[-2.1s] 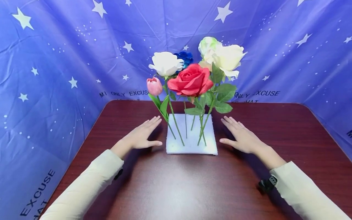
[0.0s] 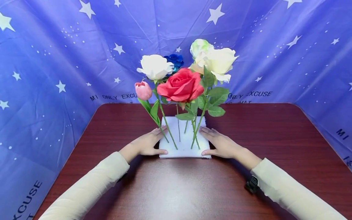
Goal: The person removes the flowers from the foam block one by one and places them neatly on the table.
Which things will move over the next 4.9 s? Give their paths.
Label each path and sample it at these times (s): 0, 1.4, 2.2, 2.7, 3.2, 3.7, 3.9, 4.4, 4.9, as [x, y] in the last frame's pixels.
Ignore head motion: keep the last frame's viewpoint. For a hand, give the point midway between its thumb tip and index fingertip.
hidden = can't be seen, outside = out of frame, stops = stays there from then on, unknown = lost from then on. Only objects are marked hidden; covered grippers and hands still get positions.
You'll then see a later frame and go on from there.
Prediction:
white foam block: [185, 138] [162, 136] [154, 134] stops
red rose: [183, 101] [145, 98] [130, 96] stops
cream rose with leafy stem: [210, 92] [175, 91] [162, 90] [160, 90] stops
left hand: [170, 141] [147, 137] [142, 136] stops

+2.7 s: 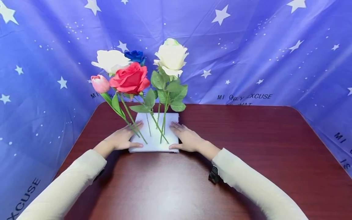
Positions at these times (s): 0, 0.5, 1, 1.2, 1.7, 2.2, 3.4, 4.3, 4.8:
red rose: [135, 94] [134, 94] [134, 94] [134, 94] [134, 94] [133, 95] [173, 95] [194, 92] [203, 91]
right hand: [171, 137] [175, 135] [169, 137] [169, 136] [165, 132] [160, 132] [171, 130] [179, 124] [183, 122]

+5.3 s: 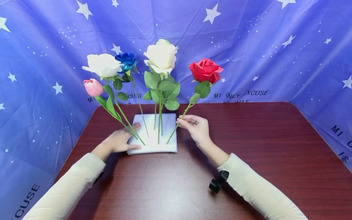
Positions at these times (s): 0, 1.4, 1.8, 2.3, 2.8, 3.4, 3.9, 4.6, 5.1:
red rose: [201, 89] [200, 88] [200, 88] [206, 83] [221, 81] [230, 81] [235, 86] [251, 99] [260, 105]
right hand: [182, 120] [178, 125] [180, 124] [185, 119] [201, 118] [219, 116] [234, 120] [255, 130] [264, 138]

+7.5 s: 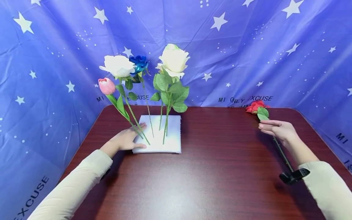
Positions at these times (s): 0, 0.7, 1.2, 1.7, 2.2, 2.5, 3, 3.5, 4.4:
right hand: [263, 125] [213, 129] [194, 128] [179, 127] [170, 127] [169, 125] [168, 122] [168, 122] [166, 127]

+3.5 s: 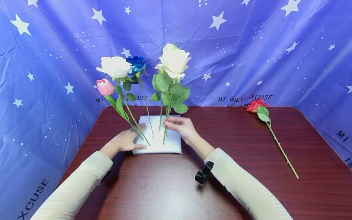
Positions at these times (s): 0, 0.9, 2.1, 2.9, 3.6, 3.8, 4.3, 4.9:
cream rose with leafy stem: [171, 94] [169, 99] [178, 97] [183, 95] [189, 90] [195, 91] [204, 94] [211, 101]
right hand: [168, 122] [166, 127] [169, 124] [171, 123] [182, 119] [187, 119] [201, 117] [209, 123]

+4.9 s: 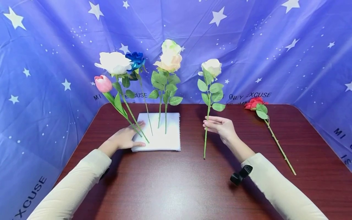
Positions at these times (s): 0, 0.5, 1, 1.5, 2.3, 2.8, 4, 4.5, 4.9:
cream rose with leafy stem: [210, 99] [218, 103] [228, 105] [242, 109] [249, 121] [255, 124] [256, 125] stops
right hand: [208, 121] [217, 124] [228, 125] [243, 128] [257, 140] [262, 142] [264, 138] [266, 133] [257, 128]

